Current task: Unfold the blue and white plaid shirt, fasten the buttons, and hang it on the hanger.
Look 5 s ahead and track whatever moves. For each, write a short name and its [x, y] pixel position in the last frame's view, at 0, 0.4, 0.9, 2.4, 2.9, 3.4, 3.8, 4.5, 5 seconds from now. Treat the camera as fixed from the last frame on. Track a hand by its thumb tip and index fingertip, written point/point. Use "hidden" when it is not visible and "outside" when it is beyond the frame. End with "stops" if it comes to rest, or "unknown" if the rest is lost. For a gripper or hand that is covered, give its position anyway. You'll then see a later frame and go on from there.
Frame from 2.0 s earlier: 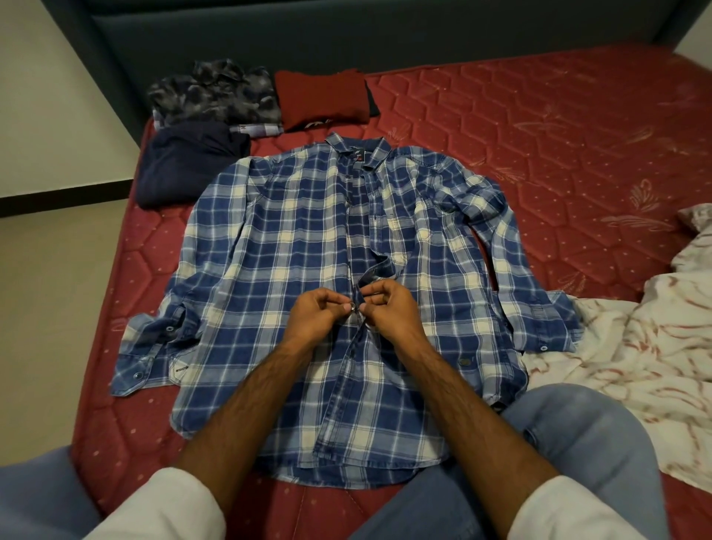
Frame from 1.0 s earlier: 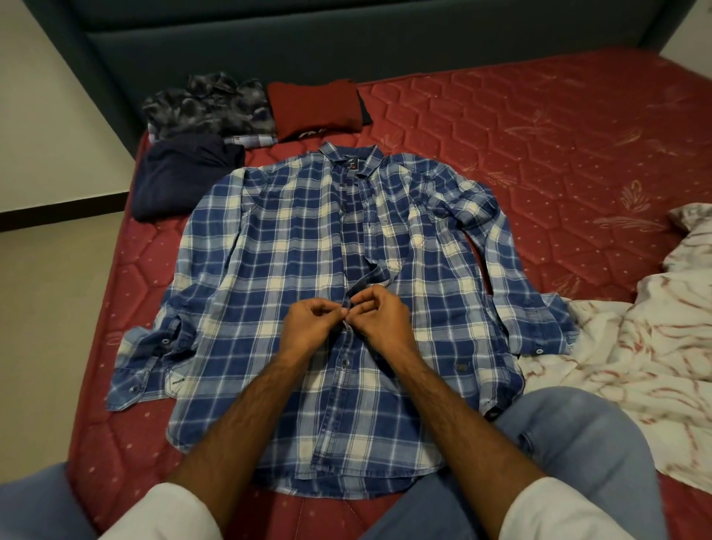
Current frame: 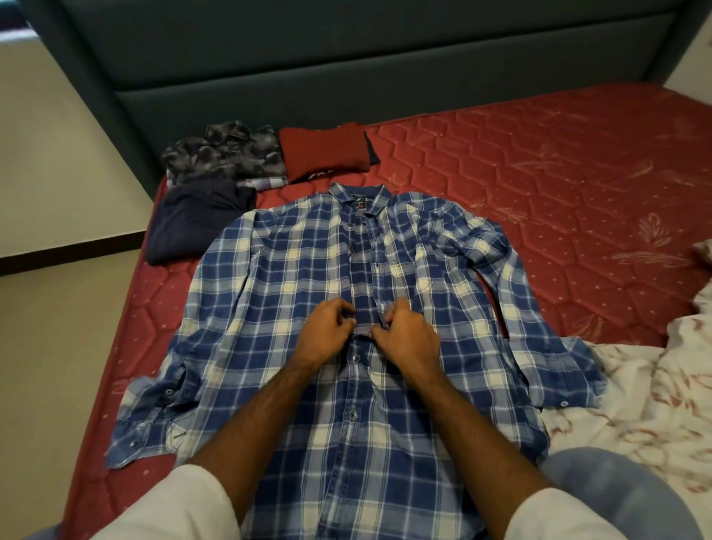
left hand: [353, 320]/[354, 312] [351, 315]/[351, 311] [352, 321]/[351, 316] [350, 318]/[346, 314] [349, 321]/[349, 316] [348, 323]/[347, 314] [351, 284]/[351, 278] stops
right hand: [373, 324]/[388, 319] [364, 314]/[377, 301] [346, 318]/[359, 327] [354, 321]/[361, 325] [358, 316]/[365, 316] [361, 323]/[366, 322] [356, 285]/[380, 288] [367, 281]/[369, 277] [371, 284]/[372, 278]

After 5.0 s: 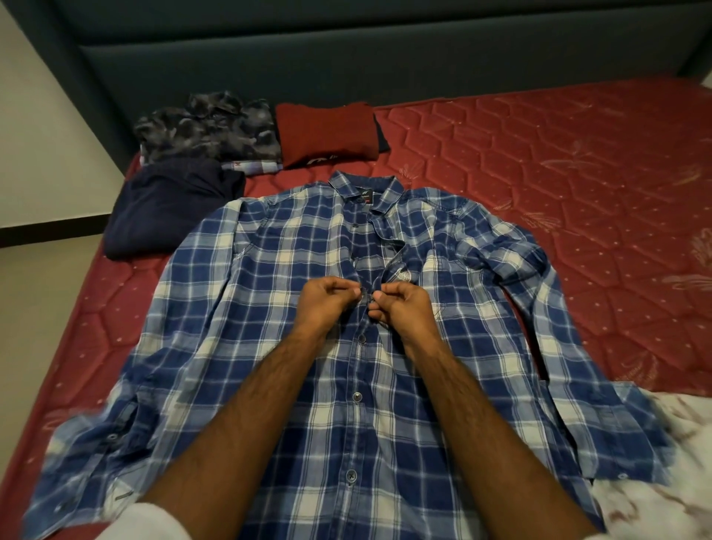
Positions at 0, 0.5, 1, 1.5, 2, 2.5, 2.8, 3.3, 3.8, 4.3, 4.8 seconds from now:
left hand: [358, 294]/[357, 288] [359, 296]/[356, 292] [358, 298]/[355, 292] [357, 289]/[356, 291] [355, 292]/[351, 292] [356, 291]/[346, 291] [349, 251]/[342, 243] [350, 252]/[349, 245] [355, 260]/[354, 252] [356, 251]/[356, 255] [351, 257]/[355, 257]
right hand: [377, 297]/[379, 290] [367, 299]/[373, 297] [366, 296]/[372, 294] [367, 295]/[367, 297] [367, 298]/[368, 301] [383, 244]/[397, 263] [387, 258]/[391, 266] [366, 256]/[376, 259] [357, 255]/[366, 255] [358, 257]/[363, 260] [361, 259]/[365, 263]

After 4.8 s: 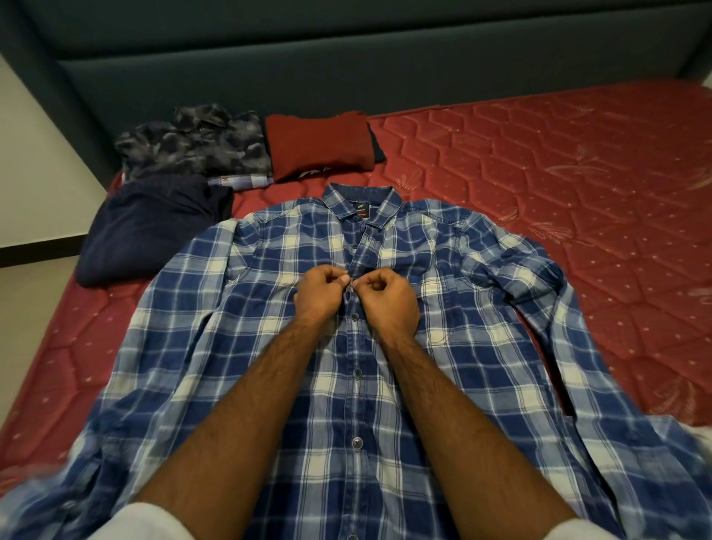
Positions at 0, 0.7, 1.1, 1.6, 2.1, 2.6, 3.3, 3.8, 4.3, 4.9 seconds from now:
blue and white plaid shirt: [357, 410] [358, 410] [357, 405] [355, 398] [354, 398] [355, 398] [357, 397] [355, 396] [355, 397] [356, 388]
left hand: [347, 277]/[351, 277] [361, 281]/[347, 278] [346, 257]/[341, 252] [357, 241]/[354, 245] [355, 249]/[355, 247] [354, 243]/[353, 239] [361, 251]/[358, 243] [359, 246]/[359, 242] [356, 250]/[346, 239] [348, 226]/[347, 221]
right hand: [358, 279]/[362, 283] [377, 263]/[377, 261] [368, 243]/[376, 251] [371, 239]/[379, 250] [361, 246]/[375, 246] [383, 233]/[385, 239] [377, 242]/[374, 239] [366, 247]/[367, 244] [362, 247]/[368, 249] [383, 220]/[384, 222]

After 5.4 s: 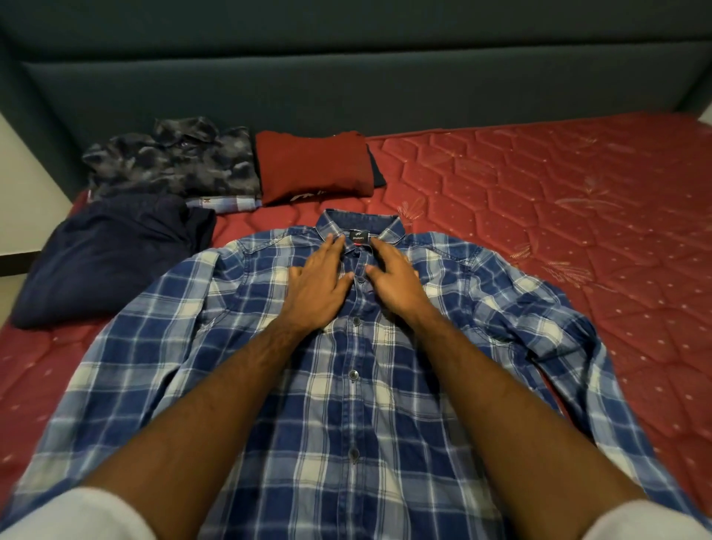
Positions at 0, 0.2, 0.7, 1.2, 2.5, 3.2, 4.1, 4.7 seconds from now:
blue and white plaid shirt: [354, 459] [351, 457] [344, 457] [350, 428] [342, 494] outside outside hidden
left hand: [352, 272]/[342, 236] [342, 276]/[328, 247] [327, 249]/[313, 220] [488, 325]/[477, 287] outside outside outside outside
right hand: [371, 265]/[371, 238] [437, 252]/[438, 235] [443, 222]/[462, 235] [542, 305]/[559, 313] outside outside outside unknown

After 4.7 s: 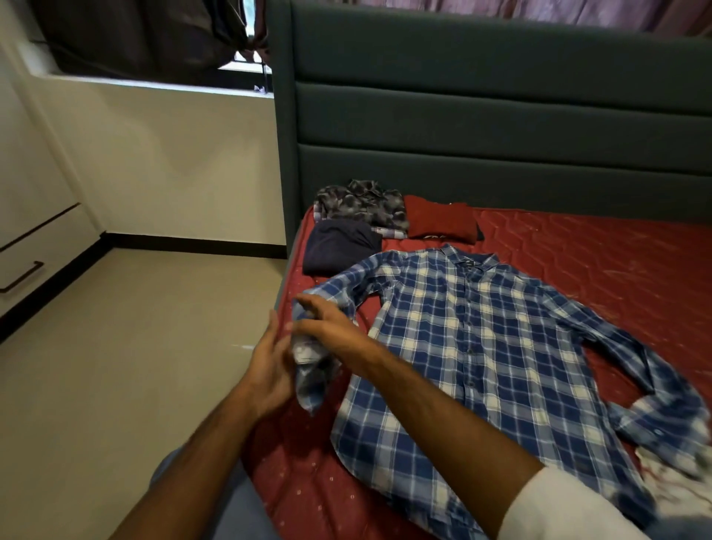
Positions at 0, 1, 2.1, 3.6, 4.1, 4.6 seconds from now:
left hand: [280, 312]/[317, 326] [284, 367]/[276, 371] [385, 338]/[382, 308] [341, 153]/[358, 149] outside outside
right hand: [285, 326]/[287, 306] [296, 391]/[284, 373] [392, 338]/[403, 320] [342, 160]/[388, 153] outside outside

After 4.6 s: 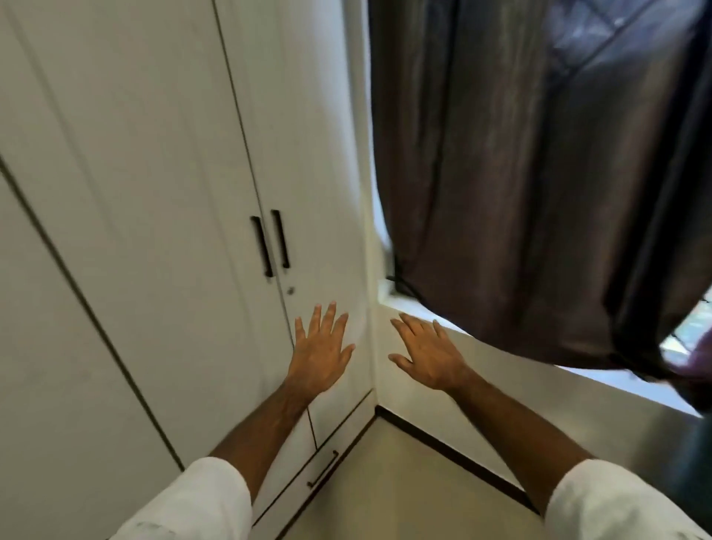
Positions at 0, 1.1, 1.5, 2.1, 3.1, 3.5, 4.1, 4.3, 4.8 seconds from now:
light wood wardrobe door with black handle: [150, 212] [140, 172] [145, 174] outside outside outside outside hidden hidden
light wood wardrobe door with black handle and lock: [300, 178] [300, 178] [300, 178] [300, 178] [300, 178] [300, 147] [320, 150] [339, 146] [390, 131]
left hand: [347, 339]/[336, 315] [280, 231]/[285, 243] [292, 261]/[293, 273] [122, 377]/[117, 404] [231, 267]/[224, 252] [267, 199]/[249, 194] [305, 183]/[299, 198] [349, 176]/[341, 184] [442, 162]/[422, 162]
right hand: [388, 349]/[392, 314] [288, 224]/[280, 228] [288, 198]/[263, 217] [104, 347]/[64, 301] [269, 233]/[265, 220] [283, 224]/[281, 225] [311, 223]/[314, 237] [351, 224]/[349, 232] [424, 218]/[427, 209]

